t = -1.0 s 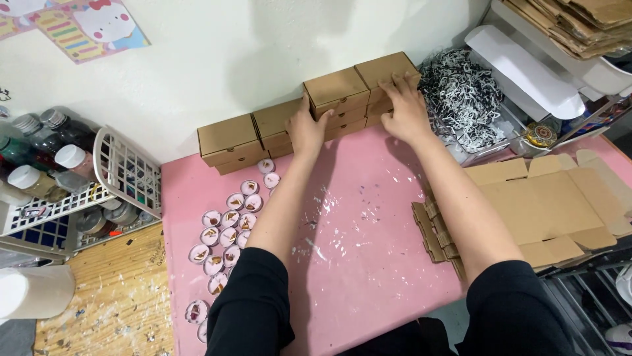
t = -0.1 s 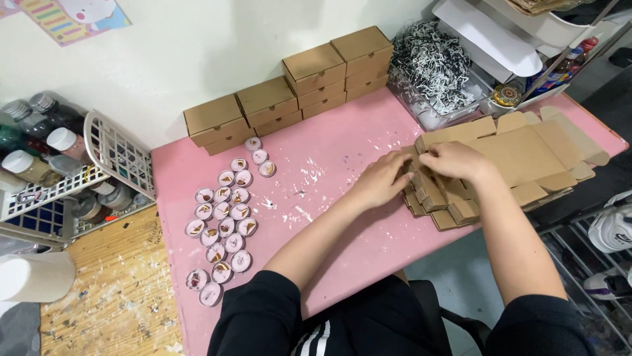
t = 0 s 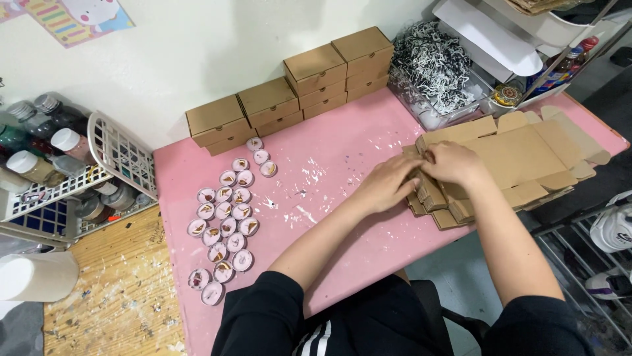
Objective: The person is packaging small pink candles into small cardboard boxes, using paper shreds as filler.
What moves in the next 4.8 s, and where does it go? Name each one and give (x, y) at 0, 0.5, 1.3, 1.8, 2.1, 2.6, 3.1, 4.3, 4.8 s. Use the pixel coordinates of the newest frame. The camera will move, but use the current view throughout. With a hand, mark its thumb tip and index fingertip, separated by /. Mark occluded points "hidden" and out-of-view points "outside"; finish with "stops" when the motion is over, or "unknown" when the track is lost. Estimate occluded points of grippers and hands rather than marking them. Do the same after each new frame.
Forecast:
foldable brown cardboard box: (502, 160) (507, 162) (337, 178) (331, 191) (329, 196) (333, 196) (333, 189) (328, 180) (332, 181)
left hand: (418, 182)/(421, 162) (419, 184)/(421, 168) (331, 210)/(296, 156) (316, 224)/(300, 177) (323, 225)/(293, 170) (322, 254)/(301, 177) (330, 239)/(305, 178) (334, 221)/(327, 209) (330, 224)/(326, 215)
right hand: (421, 160)/(430, 161) (440, 153)/(449, 150) (340, 233)/(335, 226) (391, 212)/(372, 166) (364, 222)/(350, 173) (365, 208)/(362, 170) (364, 204)/(360, 172) (353, 219)/(348, 207) (353, 220)/(353, 214)

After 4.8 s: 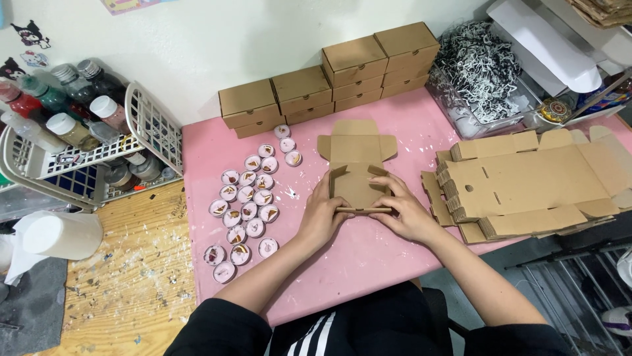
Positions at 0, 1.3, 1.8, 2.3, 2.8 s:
foldable brown cardboard box: (357, 176) (376, 154) stops
handful of black and white paper shreds: hidden hidden (491, 88) (491, 85) (441, 74)
left hand: (349, 218)/(346, 209) (431, 154)/(428, 138) (476, 115)/(480, 84) (474, 96)/(480, 83) (428, 69)/(433, 71)
right hand: (374, 218)/(374, 211) (495, 108)/(522, 76) (499, 96)/(504, 81) (490, 103)/(505, 55) (476, 88)/(475, 88)

